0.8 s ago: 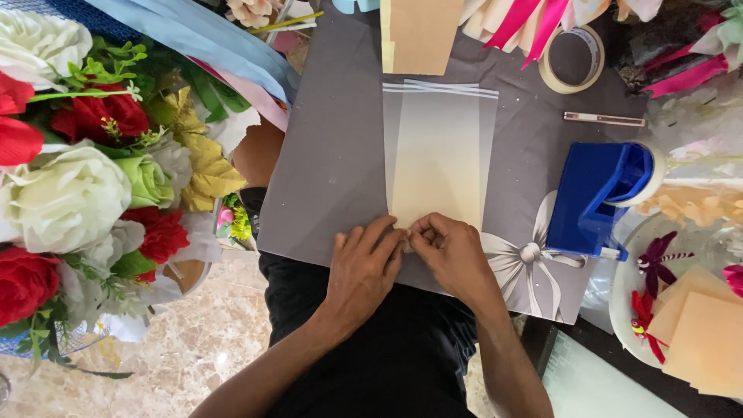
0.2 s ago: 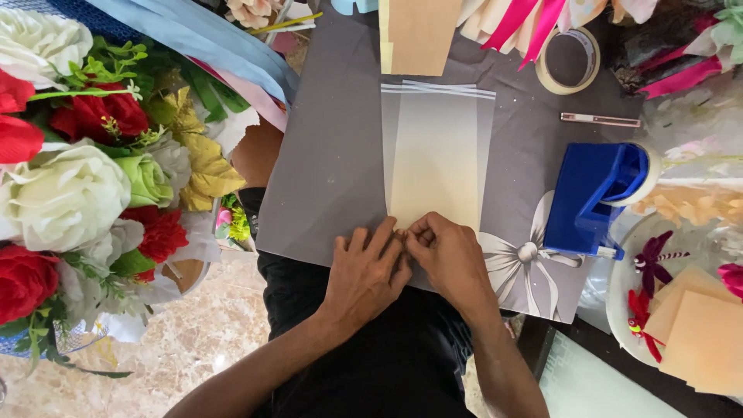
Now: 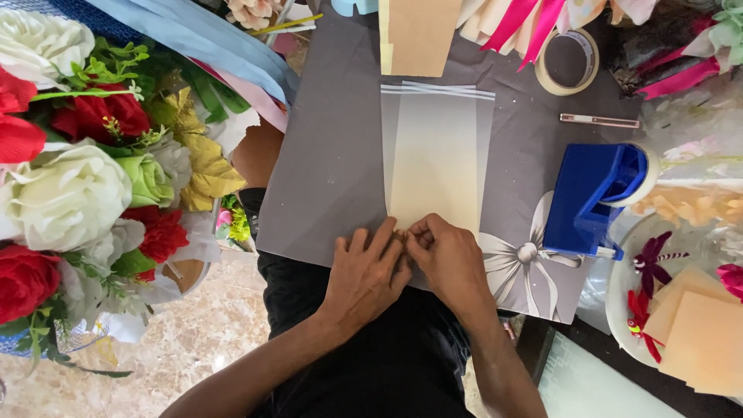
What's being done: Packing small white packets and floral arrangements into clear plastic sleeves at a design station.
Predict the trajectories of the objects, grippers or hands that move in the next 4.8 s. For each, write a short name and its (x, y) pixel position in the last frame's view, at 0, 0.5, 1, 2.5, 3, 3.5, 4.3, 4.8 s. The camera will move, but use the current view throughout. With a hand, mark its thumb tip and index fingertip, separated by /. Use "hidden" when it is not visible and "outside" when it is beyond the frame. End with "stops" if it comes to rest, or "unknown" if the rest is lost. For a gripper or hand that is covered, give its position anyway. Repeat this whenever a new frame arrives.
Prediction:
left hand: (403, 260)/(401, 237) (403, 258)/(401, 237) (405, 260)/(403, 235) (411, 259)/(404, 236) (463, 289)/(458, 261) (468, 295)/(459, 241) (464, 261)/(460, 235) (464, 254)/(460, 235)
right hand: (407, 238)/(410, 238) (420, 244)/(433, 239) (416, 241)/(433, 241) (453, 277)/(460, 257) (486, 254)/(488, 240) (485, 253)/(488, 237) (483, 252)/(488, 233) (512, 234)/(503, 227)

